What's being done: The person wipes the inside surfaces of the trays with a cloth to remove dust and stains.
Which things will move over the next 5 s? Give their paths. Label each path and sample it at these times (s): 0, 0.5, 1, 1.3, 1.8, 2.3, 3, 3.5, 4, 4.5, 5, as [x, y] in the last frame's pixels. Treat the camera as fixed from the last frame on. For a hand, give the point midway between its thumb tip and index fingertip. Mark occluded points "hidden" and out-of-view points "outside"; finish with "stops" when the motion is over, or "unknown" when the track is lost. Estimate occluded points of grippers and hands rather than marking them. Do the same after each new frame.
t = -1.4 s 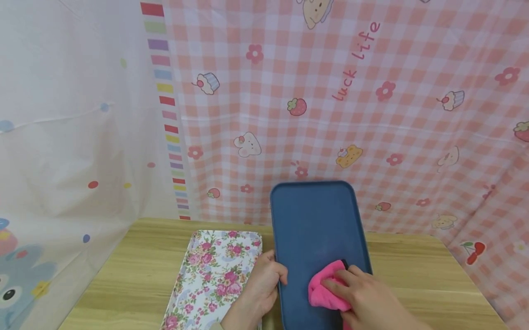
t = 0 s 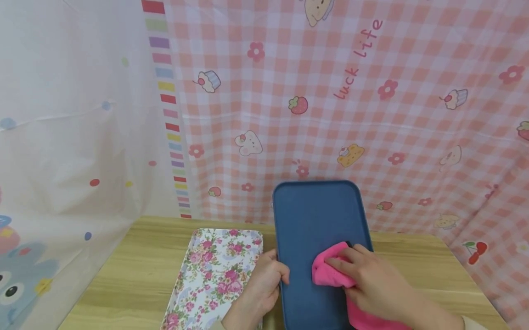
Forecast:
pink cloth with black trim: [347, 282] [347, 264] [340, 245] [342, 235] [347, 225] [351, 236] [356, 264] [362, 281] [361, 290] [357, 298] [364, 309]
right hand: [330, 269] [326, 243] [324, 224] [327, 213] [335, 202] [337, 212] [341, 236] [343, 258] [345, 274] [350, 293] [354, 309]

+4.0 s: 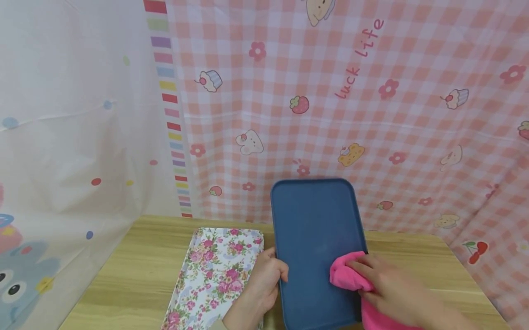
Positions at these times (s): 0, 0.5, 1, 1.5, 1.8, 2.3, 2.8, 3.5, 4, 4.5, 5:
blue tray: [320, 250] [318, 249] [318, 251] [318, 253] [321, 256] [321, 260] [317, 269] [317, 275] [315, 276] stops
pink cloth with black trim: [362, 289] [358, 297] [364, 308] [377, 312] [386, 296] [411, 282] [414, 278] [418, 282] [417, 283] stops
left hand: [288, 262] [287, 261] [287, 260] [289, 261] [290, 262] [288, 264] [278, 269] [282, 280] [282, 281] [281, 278] [278, 276]
right hand: [346, 273] [350, 292] [355, 308] [367, 312] [374, 290] [392, 260] [399, 252] [402, 254] stops

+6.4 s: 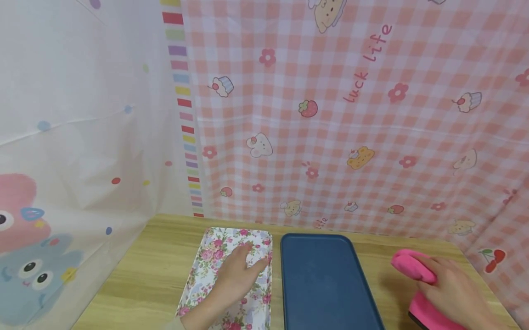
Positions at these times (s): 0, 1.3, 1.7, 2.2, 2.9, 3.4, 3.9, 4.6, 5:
pink cloth with black trim: [424, 290] [419, 288] [420, 288] [421, 291] [425, 289] [428, 283] [424, 270] [387, 243] [358, 240]
white floral tray: [227, 280] [227, 280] [228, 278] [227, 276] [226, 275] [229, 273] [241, 268] [273, 266] [294, 265]
left hand: [257, 246] [202, 265] [195, 272] [198, 270] [200, 263] [204, 267] [213, 260] [242, 259] [258, 257]
right hand: [410, 264] [405, 265] [406, 266] [407, 266] [411, 263] [409, 250] [405, 234] [373, 211] [345, 211]

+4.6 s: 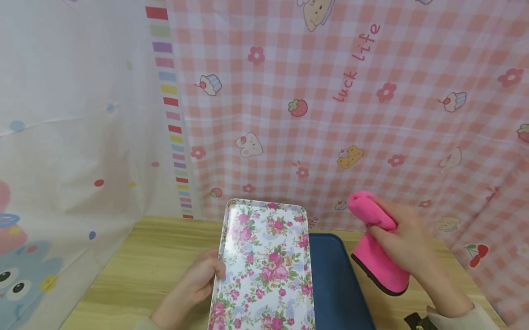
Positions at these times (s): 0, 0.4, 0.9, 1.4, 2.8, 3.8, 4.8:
pink cloth with black trim: [377, 242] [349, 239] [333, 239] [326, 243] [300, 241] [292, 239] [307, 249]
white floral tray: [264, 268] [285, 266] [294, 266] [296, 267] stops
left hand: [232, 261] [249, 258] [260, 261] [262, 262] stops
right hand: [363, 210] [335, 210] [318, 215] [315, 217] [286, 214] [272, 217] [288, 236]

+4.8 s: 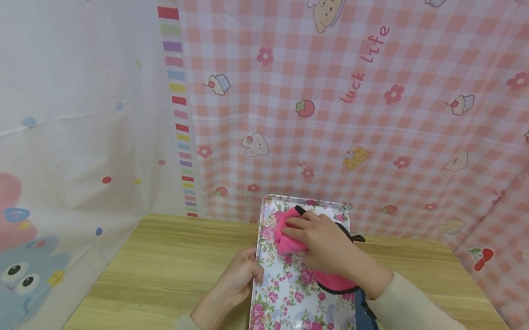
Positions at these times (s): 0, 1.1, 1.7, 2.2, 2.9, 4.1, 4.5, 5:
pink cloth with black trim: [312, 249] [335, 256] [323, 267] [301, 266] [292, 261] [319, 270] [330, 272] [332, 276]
right hand: [293, 235] [316, 231] [310, 234] [289, 235] [275, 238] [301, 253] [313, 252] [316, 251]

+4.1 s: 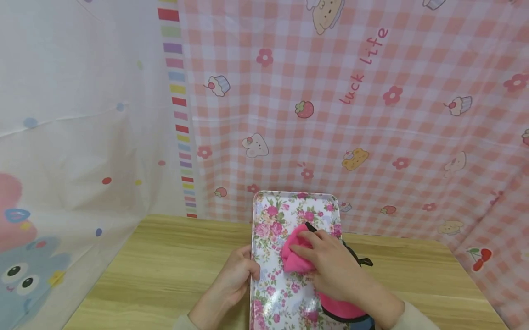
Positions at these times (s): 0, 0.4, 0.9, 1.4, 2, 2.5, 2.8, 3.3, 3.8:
pink cloth with black trim: [318, 270] [329, 272] [331, 276] [324, 280] [299, 280] [288, 281] [286, 281] [292, 281] [309, 283]
right hand: [301, 254] [312, 253] [316, 251] [310, 253] [289, 255] [277, 258] [273, 262] [279, 272] [298, 276]

